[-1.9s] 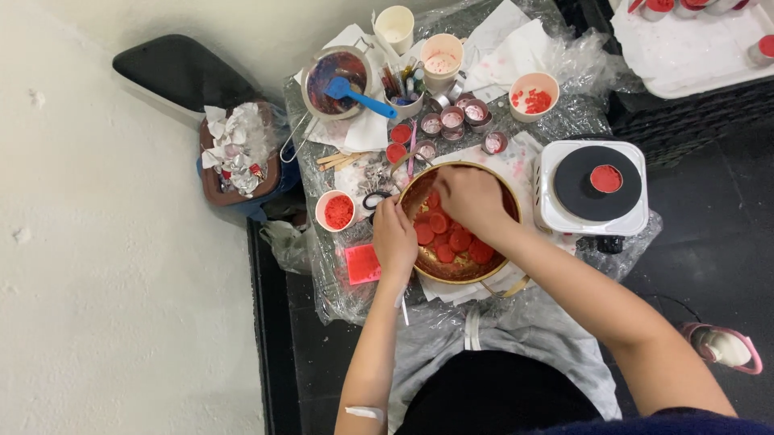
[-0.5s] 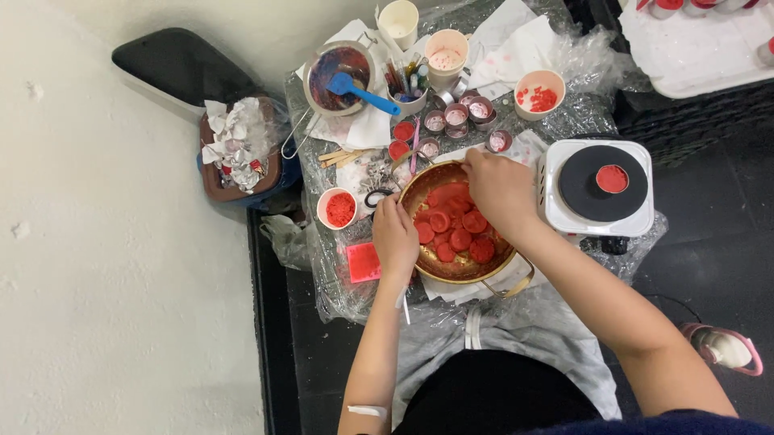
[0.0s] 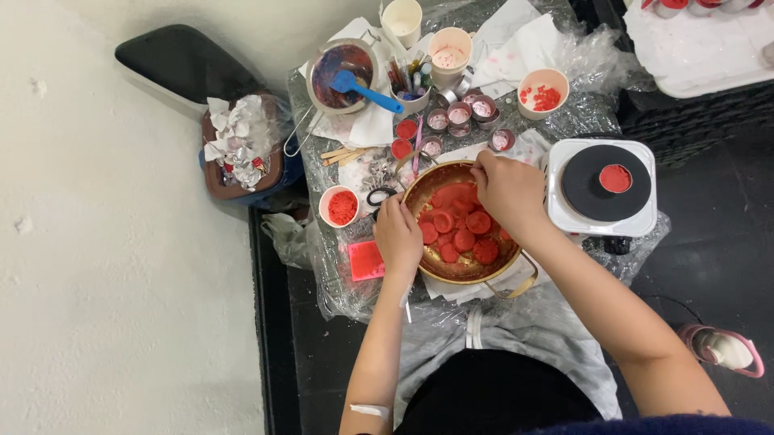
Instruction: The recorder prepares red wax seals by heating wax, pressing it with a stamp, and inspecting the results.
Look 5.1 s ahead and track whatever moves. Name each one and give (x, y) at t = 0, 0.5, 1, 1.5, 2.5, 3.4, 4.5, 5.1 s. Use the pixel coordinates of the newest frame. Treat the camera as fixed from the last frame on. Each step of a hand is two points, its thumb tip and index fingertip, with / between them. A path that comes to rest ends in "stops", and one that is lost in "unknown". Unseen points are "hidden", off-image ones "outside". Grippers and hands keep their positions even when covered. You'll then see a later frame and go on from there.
small metal spatula blade: hidden hidden hidden (449, 164) (432, 180) (434, 179) hidden hidden
right hand: (475, 169)/(482, 170) (463, 174)/(470, 174) (466, 181)/(468, 178) (462, 182)/(461, 179) (464, 176)/(462, 171) (460, 178)/(459, 172) (444, 185)/(444, 179) (443, 185)/(441, 178)

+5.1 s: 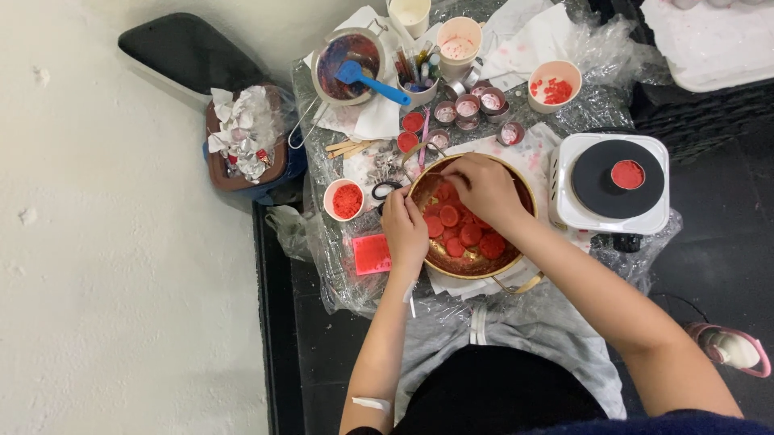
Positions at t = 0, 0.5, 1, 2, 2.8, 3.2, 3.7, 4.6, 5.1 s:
small metal spatula blade: hidden hidden hidden (495, 232) (486, 245) (498, 234) (484, 237) (525, 206) (513, 217)
left hand: (408, 197)/(411, 193) (403, 200)/(412, 190) (406, 199)/(411, 187) (472, 242)/(472, 230) (471, 240)/(471, 236) (463, 236)/(460, 220) (490, 255)/(480, 244) (412, 224)/(400, 197) (404, 212)/(396, 192)
right hand: (449, 180)/(447, 173) (439, 196)/(436, 190) (441, 212)/(435, 206) (514, 243)/(510, 232) (495, 255)/(495, 253) (510, 238)/(498, 235) (483, 253)/(482, 239) (547, 210)/(539, 206) (531, 208)/(527, 207)

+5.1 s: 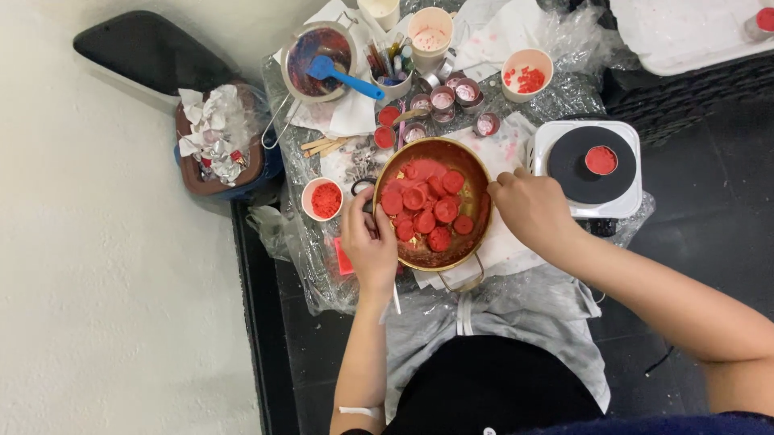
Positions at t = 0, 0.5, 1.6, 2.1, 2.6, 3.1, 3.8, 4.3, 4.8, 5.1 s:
gold two-handled pan: (433, 204) (434, 202) (436, 201) (435, 204) (438, 204) (460, 205) stops
small metal spatula blade: (490, 207) (482, 217) (468, 241) (451, 241) (431, 241) (470, 232) (476, 222) (466, 235) (474, 227) (476, 221)
left hand: (379, 209)/(370, 190) (377, 200)/(369, 180) (381, 201)/(375, 181) (378, 205)/(369, 186) (382, 210)/(373, 191) (440, 231)/(416, 199) (432, 227)/(439, 215) (439, 232)/(437, 221) stops
right hand: (507, 198)/(503, 197) (508, 217)/(496, 214) (476, 244)/(474, 242) (475, 255)/(471, 248) (437, 246)/(437, 239) (458, 233)/(473, 226) (485, 233)/(488, 221) (478, 244)/(479, 235) (494, 240)/(495, 228) (507, 236)/(500, 221)

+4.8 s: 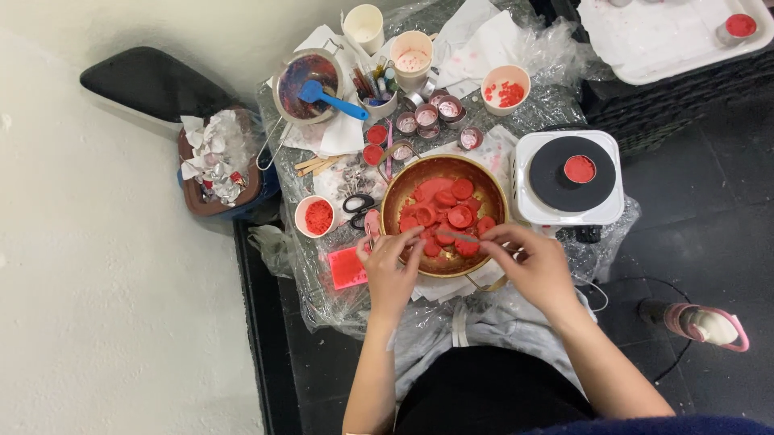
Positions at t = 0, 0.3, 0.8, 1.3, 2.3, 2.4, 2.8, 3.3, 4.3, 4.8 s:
small metal spatula blade: (463, 238) (465, 232) (459, 240) (456, 240) (468, 234) (468, 233) (471, 231) (475, 233) (671, 213) (623, 211)
metal tealight cup of red wax: (374, 155) (374, 155) (374, 155) (359, 160) (410, 209) (415, 212) (424, 216) (426, 215) (554, 192) (553, 178)
left hand: (423, 243)/(421, 231) (428, 242)/(426, 234) (369, 202)/(375, 184) (371, 165)/(349, 141) (410, 226)/(394, 199) (422, 233)/(399, 208) (432, 236)/(398, 210) (433, 235)/(397, 200) (556, 209)/(554, 162) (561, 204)/(547, 158)
right hand: (483, 250)/(483, 238) (495, 246)/(488, 231) (487, 250)/(479, 238) (489, 253)/(479, 242) (487, 258)/(477, 242) (487, 258)/(477, 242) (490, 257)/(481, 241) (494, 257)/(484, 242) (669, 245)/(670, 232) (627, 241)/(626, 221)

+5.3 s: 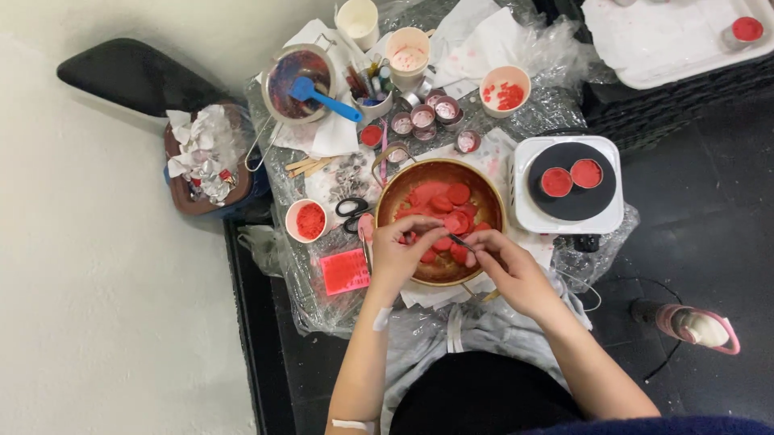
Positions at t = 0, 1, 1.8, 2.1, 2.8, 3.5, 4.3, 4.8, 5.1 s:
small metal spatula blade: (461, 242) (467, 226) (462, 223) (454, 227) (447, 233) stops
thin wooden toothpick: hidden hidden hidden hidden hidden (434, 260) (434, 244) (431, 235) (431, 231)
left hand: (439, 230)/(438, 221) (359, 241)/(359, 223) (380, 261)/(372, 257) (378, 257)/(372, 250) (354, 256)/(350, 255) (437, 260)/(430, 263) (436, 244)/(430, 249) (431, 237)/(426, 245) (431, 233)/(426, 241)
right hand: (478, 257)/(466, 242) (491, 250)/(479, 236) (480, 252)/(467, 231) (465, 248)/(458, 243) (460, 252)/(458, 252) stops

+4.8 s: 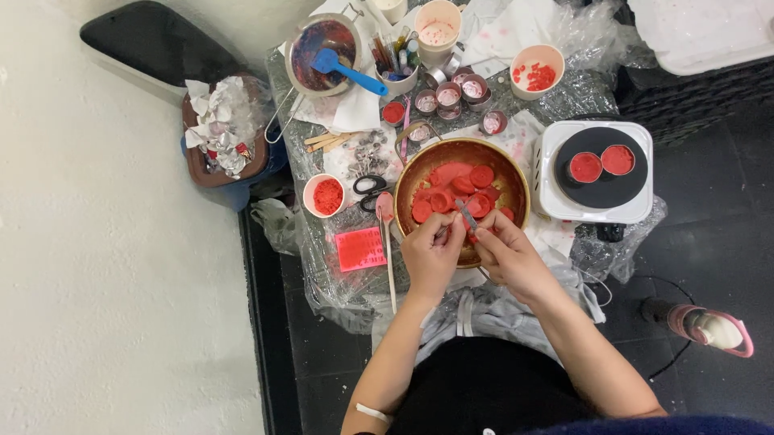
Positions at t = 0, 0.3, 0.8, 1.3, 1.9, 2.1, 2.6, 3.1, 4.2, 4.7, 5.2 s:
small metal spatula blade: (468, 217) (470, 216) (475, 212) (473, 212) (469, 213) (467, 216) (471, 215) (467, 218) (477, 210) (486, 200) (484, 197)
thin wooden toothpick: (458, 215) (459, 211) (437, 209) (453, 222) (473, 220) (469, 218) (459, 208) (448, 195) (447, 198) (454, 213) (454, 215)
left hand: (458, 217)/(452, 225) (459, 213)/(452, 221) (436, 213)/(430, 226) (452, 227)/(447, 236) (466, 230)/(462, 232) (462, 226)/(459, 232) (457, 213)/(452, 221) (445, 206)/(439, 221) (443, 210)/(438, 215) (444, 222)/(439, 223) (445, 228)/(439, 228)
right hand: (480, 231)/(484, 237) (482, 231)/(486, 237) (484, 232)/(486, 239) (493, 224)/(489, 213) (487, 227)/(481, 228) (485, 228)/(481, 230) (486, 225)/(482, 229) (485, 227)/(481, 232) (496, 224)/(498, 219) (499, 217)/(494, 213) (489, 223)/(477, 218)

